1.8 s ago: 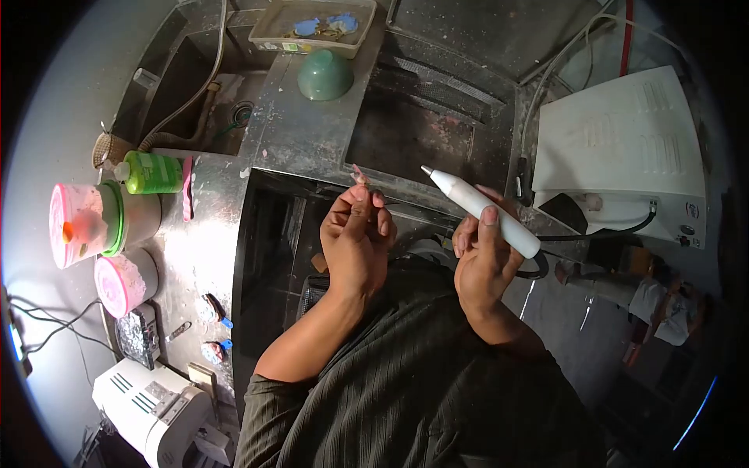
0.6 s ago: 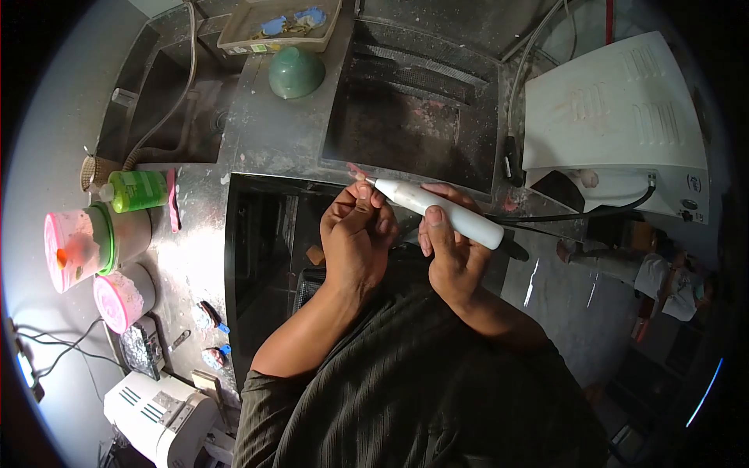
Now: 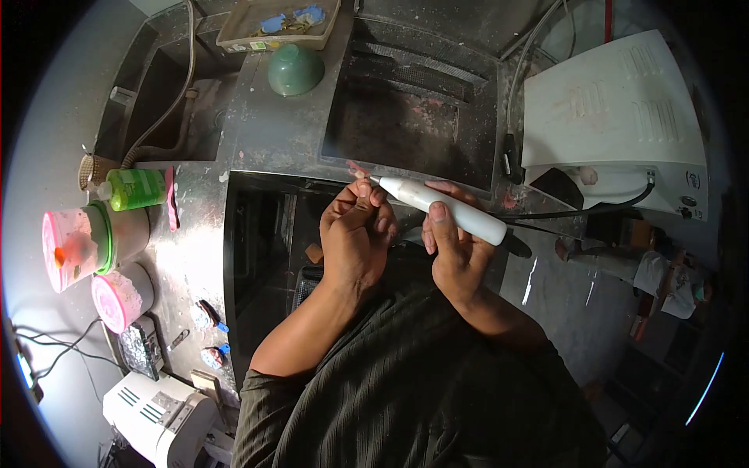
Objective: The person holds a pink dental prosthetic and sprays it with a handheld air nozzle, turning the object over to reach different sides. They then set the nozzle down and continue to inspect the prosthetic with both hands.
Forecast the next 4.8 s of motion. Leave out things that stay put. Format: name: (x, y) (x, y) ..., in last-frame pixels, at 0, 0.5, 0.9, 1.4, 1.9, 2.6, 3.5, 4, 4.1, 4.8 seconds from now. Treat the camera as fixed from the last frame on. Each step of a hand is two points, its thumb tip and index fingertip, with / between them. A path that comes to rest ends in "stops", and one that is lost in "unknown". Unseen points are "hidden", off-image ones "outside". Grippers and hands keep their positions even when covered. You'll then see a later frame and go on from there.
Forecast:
pink dental prosthetic: (358, 172) (371, 172) (372, 170) (372, 172) (375, 170) (368, 169) (364, 158) (347, 171) (348, 171) (355, 177)
white handheld spray nozzle: (442, 208) (452, 209) (446, 214) (449, 211) (456, 213) (451, 210) (482, 199) (481, 196) (479, 195) (485, 203)
left hand: (364, 179)/(373, 192) (370, 183)/(377, 190) (372, 182)/(380, 189) (373, 184)/(379, 191) (370, 186)/(363, 180) (360, 183)/(357, 179) (358, 178)/(357, 175) (340, 176)/(344, 180) (343, 174)/(347, 173) (343, 180)/(350, 171)
right hand: (434, 210)/(432, 189) (440, 209)/(441, 191) (433, 215)/(435, 195) (435, 211)/(438, 192) (445, 211)/(447, 191) (435, 207)/(441, 190) (477, 194)/(474, 179) (475, 189)/(473, 176) (474, 189)/(470, 177) (477, 197)/(476, 185)

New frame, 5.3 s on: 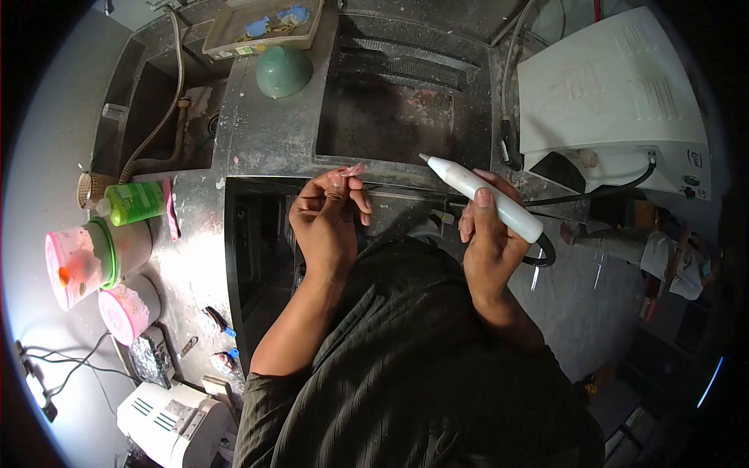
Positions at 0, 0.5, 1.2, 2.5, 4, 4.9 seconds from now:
pink dental prosthetic: (351, 171) (346, 180) (355, 186) (346, 179) (352, 175) (355, 186)
white handheld spray nozzle: (486, 197) (459, 213) (443, 222) (430, 213) (448, 197) (461, 195)
left hand: (337, 175)/(349, 172) (335, 180)/(343, 182) (348, 189)/(354, 187) (338, 181)/(350, 183) (328, 172)/(337, 181) (335, 173)/(339, 190)
right hand: (485, 191)/(478, 176) (441, 214)/(447, 197) (425, 224)/(435, 203) (411, 212)/(420, 193) (439, 191)/(440, 175) (454, 190)/(451, 175)

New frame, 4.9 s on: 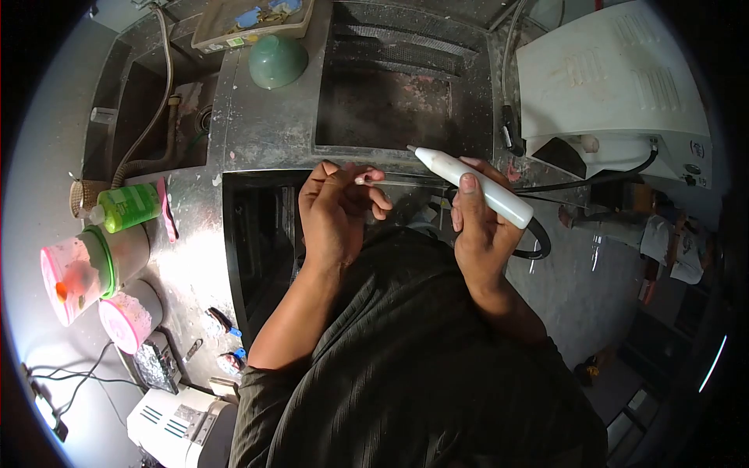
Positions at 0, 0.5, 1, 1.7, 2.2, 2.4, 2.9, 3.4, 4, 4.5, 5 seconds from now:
pink dental prosthetic: (364, 178) (329, 157) (302, 142) hidden hidden hidden hidden (375, 105) (356, 121) (378, 113) (387, 102)
white handheld spray nozzle: (475, 185) (480, 187) (523, 205) (537, 253) (536, 250) (537, 251) (530, 230) (531, 162) (521, 129) (530, 129) (535, 142)
left hand: (341, 165)/(347, 182) (330, 159)/(333, 164) (291, 136)/(293, 141) (347, 144)/(342, 144) (342, 153)/(338, 151) (341, 151)/(339, 150) (354, 90)/(358, 81) (374, 105)/(377, 98) (347, 121)/(356, 114) (368, 121)/(375, 107) (379, 114)/(387, 116)
right hand: (468, 180)/(464, 164) (468, 186)/(471, 168) (522, 201)/(518, 196) (540, 247)/(531, 248) (540, 246)/(531, 248) (540, 246)/(532, 248) (535, 225)/(525, 226) (532, 155)/(522, 147) (528, 125)/(507, 109) (535, 125)/(516, 112) (536, 141)/(521, 122)

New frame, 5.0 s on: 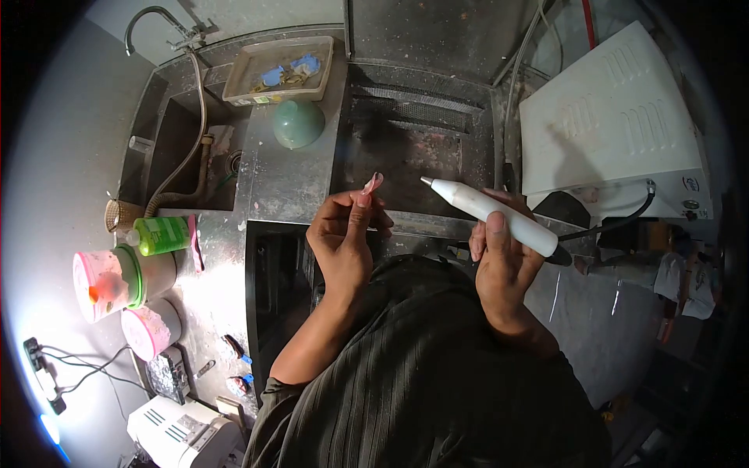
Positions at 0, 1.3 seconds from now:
pink dental prosthetic: (372, 184) (353, 199)
white handheld spray nozzle: (495, 215) (436, 242)
left hand: (364, 195)/(373, 195) (340, 215)/(337, 210)
right hand: (494, 215)/(485, 197) (421, 246)/(427, 227)

